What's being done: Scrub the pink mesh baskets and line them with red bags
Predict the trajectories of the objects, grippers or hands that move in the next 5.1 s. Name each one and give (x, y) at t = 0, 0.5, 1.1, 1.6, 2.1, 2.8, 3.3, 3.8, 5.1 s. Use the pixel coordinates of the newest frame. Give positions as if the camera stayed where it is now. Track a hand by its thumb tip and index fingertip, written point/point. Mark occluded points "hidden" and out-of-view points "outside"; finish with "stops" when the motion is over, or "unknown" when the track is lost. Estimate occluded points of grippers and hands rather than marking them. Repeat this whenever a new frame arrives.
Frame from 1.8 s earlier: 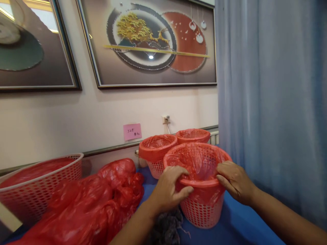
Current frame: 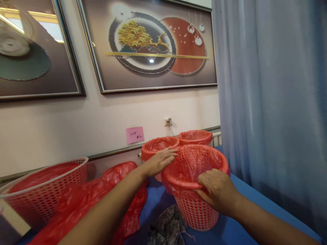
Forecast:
pink mesh basket with red liner: (197, 189) (194, 188) (193, 185) (192, 185) (192, 185) (193, 186) (193, 186) (191, 187) (226, 166)
red plastic liner bag: (196, 166) (194, 166) (192, 164) (191, 164) (191, 164) (191, 165) (191, 165) (190, 165) (225, 147)
left hand: (174, 158)/(179, 158) (178, 176)/(179, 165) (178, 194)/(184, 191) (175, 197)/(181, 197) (171, 215)/(175, 210) (169, 221)/(172, 220) (169, 222)/(173, 220) (168, 225)/(173, 223) (170, 229)/(175, 226)
right hand: (197, 185)/(202, 190) (199, 184)/(203, 186) (227, 173)/(230, 169) (217, 172)/(218, 170) (224, 173)/(228, 155) (217, 170)/(218, 166) (218, 171)/(218, 168) (211, 186)/(202, 173) (235, 162)/(236, 159)

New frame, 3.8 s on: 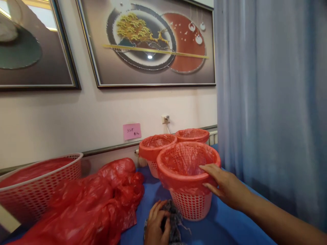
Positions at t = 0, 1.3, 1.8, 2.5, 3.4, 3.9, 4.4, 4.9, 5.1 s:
pink mesh basket with red liner: (190, 182) (222, 163) (213, 174) stops
red plastic liner bag: (188, 162) (222, 145) (209, 150) stops
pale pink mesh basket: hidden hidden outside outside outside outside (142, 225) (170, 218) (167, 225)
crumpled red plastic bag: hidden hidden outside outside outside outside (141, 221) (175, 215) (173, 215)
left hand: (165, 219)/(170, 218) (166, 223)/(171, 221) (169, 236)/(175, 227) outside/(49, 236) outside outside outside outside/(166, 211) outside/(164, 213)
right hand: (208, 181)/(200, 169) (231, 160)/(231, 157) (189, 207)/(184, 196) (173, 232)/(170, 226) (174, 236)/(169, 228) (173, 237)/(168, 228) (202, 200)/(201, 180) (223, 218)/(210, 224) (216, 223)/(207, 232)

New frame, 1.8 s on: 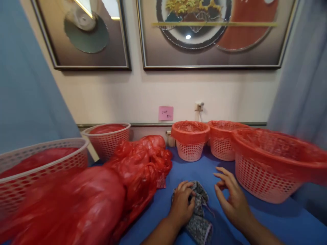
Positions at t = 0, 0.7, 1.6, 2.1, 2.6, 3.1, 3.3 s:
pale pink mesh basket: (38, 177) (38, 177) (6, 175) (42, 133) (190, 181) (211, 186) (209, 191)
crumpled red plastic bag: (43, 162) (43, 162) (21, 160) (57, 126) (197, 177) (218, 186) (206, 186)
left hand: (191, 201)/(197, 197) (116, 177)/(121, 165) (21, 173)/(17, 183) (30, 147)/(28, 157) (155, 237)/(167, 223) (189, 212)/(202, 181) (180, 205)/(192, 182)
right hand: (217, 187)/(212, 176) (193, 200)/(190, 195) (193, 203)/(189, 195) (193, 203)/(189, 196) (236, 186)/(237, 168) (271, 210)/(248, 209) (261, 210)/(246, 214)

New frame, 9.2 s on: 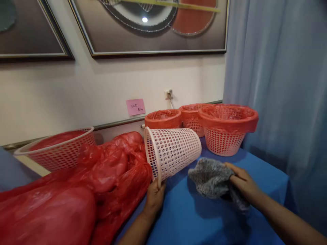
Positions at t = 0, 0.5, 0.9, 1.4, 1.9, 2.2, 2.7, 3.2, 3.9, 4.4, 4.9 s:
pale pink mesh basket: (171, 152) (170, 152) (171, 152) (171, 154) (169, 151) (167, 153) (166, 156) (167, 154) (164, 153) stops
grey knitted cleaning cloth: (214, 180) (211, 177) (182, 204) (177, 201) (184, 158) (170, 167) (195, 141) (198, 141) (195, 144) (193, 145) (173, 163)
left hand: (168, 180)/(171, 177) (169, 181)/(171, 179) (167, 180)/(169, 178) (172, 185)/(169, 174) (172, 165)/(172, 160) (174, 182)/(175, 176) (174, 181)/(175, 175) (176, 178)/(175, 172) (173, 176)/(172, 171) (169, 177)/(169, 173) (169, 178)/(170, 174)
right hand: (226, 178)/(216, 173) (218, 158)/(216, 162) (186, 181)/(185, 179) (185, 216)/(175, 190) (191, 173)/(190, 151) (171, 189)/(166, 173) (195, 149)/(194, 142) (196, 146)/(196, 140) (194, 148)/(194, 143) (191, 153)/(191, 146) (182, 173)/(177, 162)

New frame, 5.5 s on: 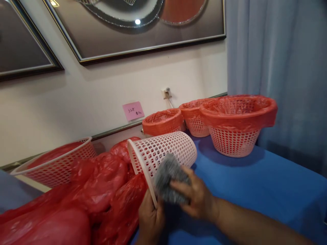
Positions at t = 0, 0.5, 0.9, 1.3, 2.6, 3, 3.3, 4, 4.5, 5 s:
grey knitted cleaning cloth: (170, 180) (184, 161) (195, 153) (174, 174) (164, 196) (194, 153) (192, 155) (194, 153) (200, 150) (165, 190)
left hand: (162, 195)/(163, 187) (163, 197)/(164, 186) (173, 198)/(169, 180) (169, 204)/(173, 198) unknown
right hand: (180, 198)/(172, 181) (189, 176)/(185, 160) (195, 160)/(195, 150) (184, 193)/(178, 176) (179, 210)/(166, 197) (195, 159)/(195, 149) (194, 161)/(192, 149) (196, 160)/(194, 149) (198, 157)/(196, 147) (181, 195)/(169, 183)

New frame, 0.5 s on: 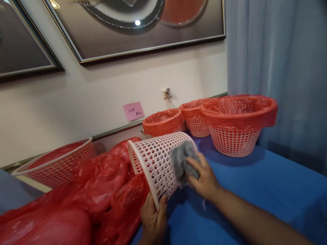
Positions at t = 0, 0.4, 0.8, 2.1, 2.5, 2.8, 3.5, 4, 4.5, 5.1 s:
grey knitted cleaning cloth: (184, 161) (195, 153) (175, 174) (164, 195) (195, 152) (192, 155) (195, 152) (200, 150) (166, 190) (197, 151)
left hand: (163, 197)/(164, 185) (173, 198)/(169, 180) (170, 204)/(174, 198) unknown
right hand: (190, 176)/(186, 160) (196, 159)/(195, 149) (184, 193)/(178, 176) (179, 210)/(167, 197) (195, 158)/(195, 149) (194, 161)/(192, 149) (196, 160)/(195, 149) (198, 156)/(196, 147) (181, 195)/(169, 183) (196, 157)/(198, 145)

